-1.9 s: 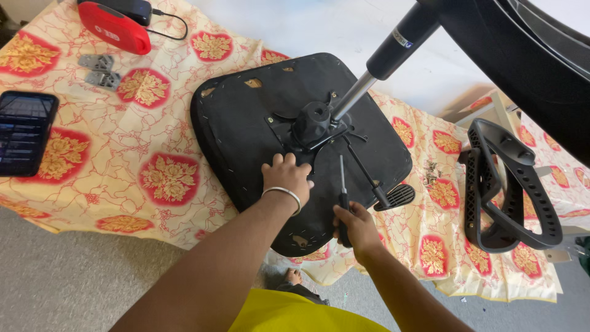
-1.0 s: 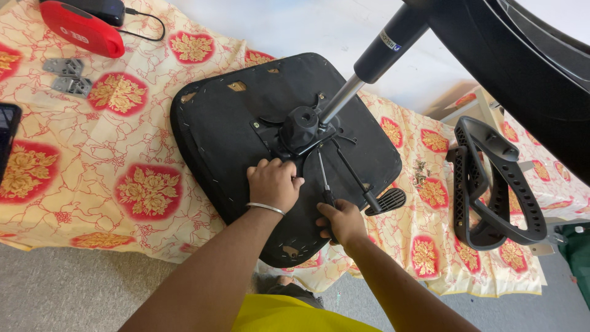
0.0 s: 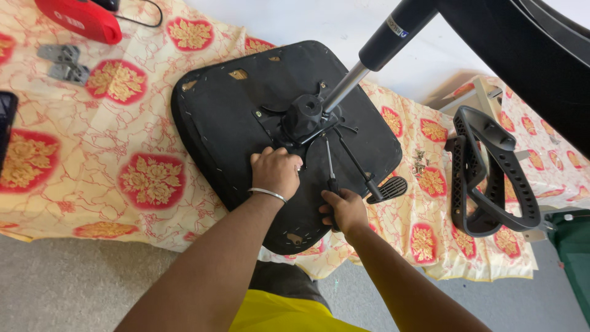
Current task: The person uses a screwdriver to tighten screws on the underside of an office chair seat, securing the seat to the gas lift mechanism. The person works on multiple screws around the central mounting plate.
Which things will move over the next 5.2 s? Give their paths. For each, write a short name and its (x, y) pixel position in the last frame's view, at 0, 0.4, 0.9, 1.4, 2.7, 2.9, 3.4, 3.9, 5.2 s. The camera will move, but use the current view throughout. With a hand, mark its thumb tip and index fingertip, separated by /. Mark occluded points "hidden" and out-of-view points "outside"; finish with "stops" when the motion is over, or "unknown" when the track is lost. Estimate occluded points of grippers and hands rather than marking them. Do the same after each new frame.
black office chair seat with gas lift and base: (300, 131) (300, 131) (300, 131) (300, 131) (303, 129) (311, 126) (336, 136) (342, 123) (293, 123)
black-handled screwdriver: (332, 183) (332, 179) (332, 180) (332, 180) (329, 175) (332, 170) (399, 169) (390, 149) (351, 136)
left hand: (296, 165)/(299, 165) (300, 167)/(296, 168) (296, 166)/(299, 165) (300, 168)/(296, 166) (296, 162)/(298, 157) (306, 160)/(299, 158) (316, 159)/(307, 149) (310, 156)/(300, 142) (356, 124)/(354, 128)
right hand: (325, 192)/(326, 200) (326, 190)/(326, 197) (326, 190)/(325, 198) (325, 190)/(324, 198) (323, 186)/(322, 193) (328, 183)/(328, 190) (401, 188)/(398, 189) (387, 162)/(389, 166) (369, 158)/(361, 141)

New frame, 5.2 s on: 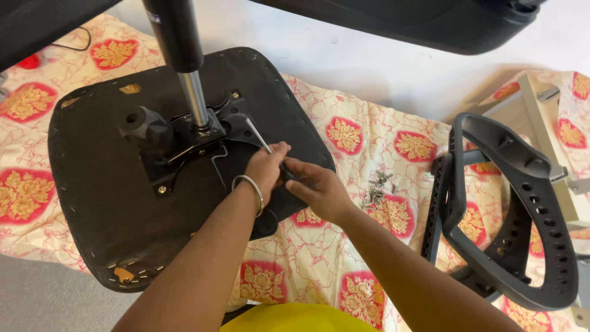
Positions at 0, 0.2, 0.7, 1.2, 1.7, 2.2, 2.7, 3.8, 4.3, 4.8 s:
black-handled screwdriver: (275, 159) (254, 149) (255, 166) (252, 165) (250, 162) (252, 158) (253, 158) (255, 155) stops
small metal screw: hidden hidden hidden hidden (348, 135) (272, 141) (269, 141) stops
left hand: (284, 143)/(290, 148) (266, 132)/(268, 136) (261, 154)/(265, 156) (258, 147)/(262, 154) (256, 143)/(254, 150) (256, 143)/(253, 146) (255, 141)/(252, 144) (260, 141)/(251, 142) (260, 141)/(251, 142) (257, 134)/(265, 142)
right hand: (292, 186)/(288, 164) (351, 169)/(352, 162) (382, 177)/(386, 174) (372, 174)/(378, 172) (349, 137)/(350, 136) (276, 136)/(277, 139) (270, 133)/(271, 137) (270, 138)/(274, 141) (268, 135)/(272, 138) (264, 180)/(270, 161)

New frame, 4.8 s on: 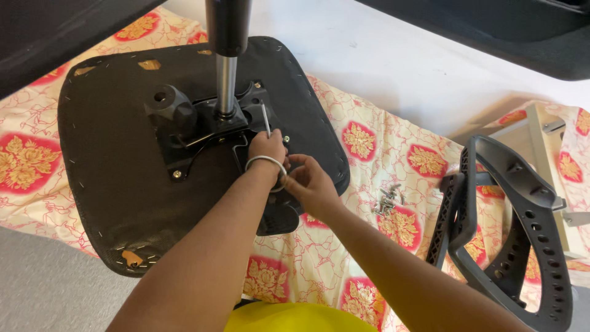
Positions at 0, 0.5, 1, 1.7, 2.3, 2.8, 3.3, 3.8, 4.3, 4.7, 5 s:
black-handled screwdriver: (274, 153) (323, 147) (326, 160) (321, 155) (318, 140) (320, 138) (314, 147) (310, 150) (325, 143) (325, 147) (325, 148)
left hand: (277, 132)/(283, 141) (286, 142)/(271, 118) (288, 144)/(283, 138) (284, 143)/(283, 138) (284, 142)/(283, 137) (285, 144)/(283, 137) (286, 144)/(282, 137) (286, 143)/(284, 138) (291, 149)/(282, 134) stops
right hand: (281, 178)/(288, 160) (340, 168)/(338, 148) (335, 178)/(334, 156) (333, 166)/(332, 152) (329, 139)/(330, 144) (330, 138)/(332, 136) (325, 164)/(318, 148) (324, 170)/(308, 152) (343, 161)/(335, 141) stops

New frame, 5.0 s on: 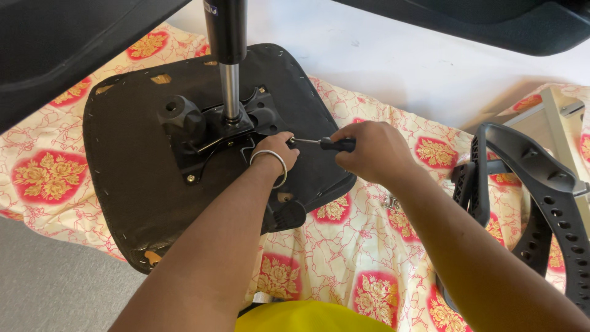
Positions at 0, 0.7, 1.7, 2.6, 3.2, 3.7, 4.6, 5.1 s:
black-handled screwdriver: (328, 143) (322, 121) (320, 126) (307, 127) (315, 121) (297, 121) (304, 111) (313, 112)
right hand: (344, 157)/(338, 140) (331, 110)/(347, 94) (327, 131)/(330, 109) (309, 133)/(304, 110) (315, 121)/(328, 95) (297, 127)/(292, 100) (298, 121)/(301, 84) (313, 110)/(329, 81)

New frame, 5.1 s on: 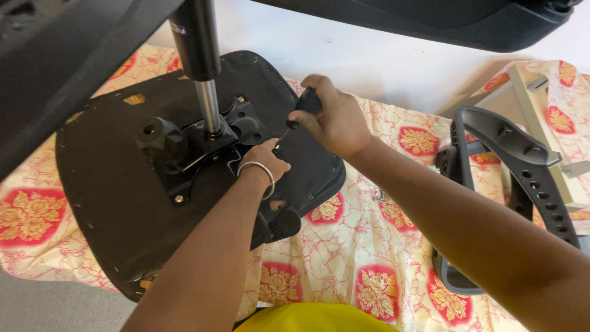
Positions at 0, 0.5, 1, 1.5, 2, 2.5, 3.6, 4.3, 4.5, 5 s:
black-handled screwdriver: (295, 119) (291, 116) (285, 117) (281, 115) (272, 119) (279, 115) (283, 111) (284, 117) stops
right hand: (295, 117)/(308, 87) (280, 117)/(293, 89) (276, 117)/(284, 87) (277, 117)/(278, 81) (270, 120)/(249, 104) (279, 117)/(268, 91) (289, 108)/(280, 80) (283, 124)/(276, 93) (282, 126)/(266, 109) (277, 112)/(273, 84)

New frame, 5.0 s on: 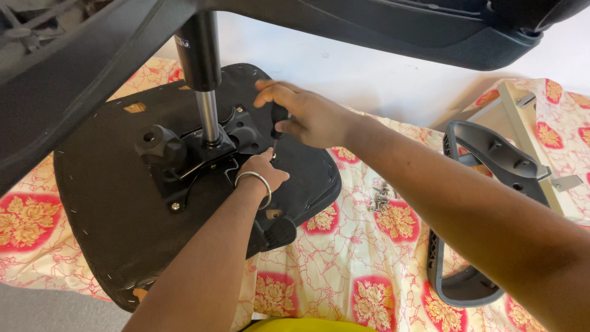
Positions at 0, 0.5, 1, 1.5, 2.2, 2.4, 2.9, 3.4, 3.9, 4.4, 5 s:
right hand: (276, 121)/(273, 94) (288, 113)/(288, 85) (280, 111)/(294, 85) (270, 124)/(276, 91) (279, 116)/(287, 86) (283, 127)/(267, 99) (275, 115)/(281, 87) (273, 122)/(288, 91) (269, 122)/(282, 96) (272, 131)/(259, 103) (272, 138)/(260, 119)

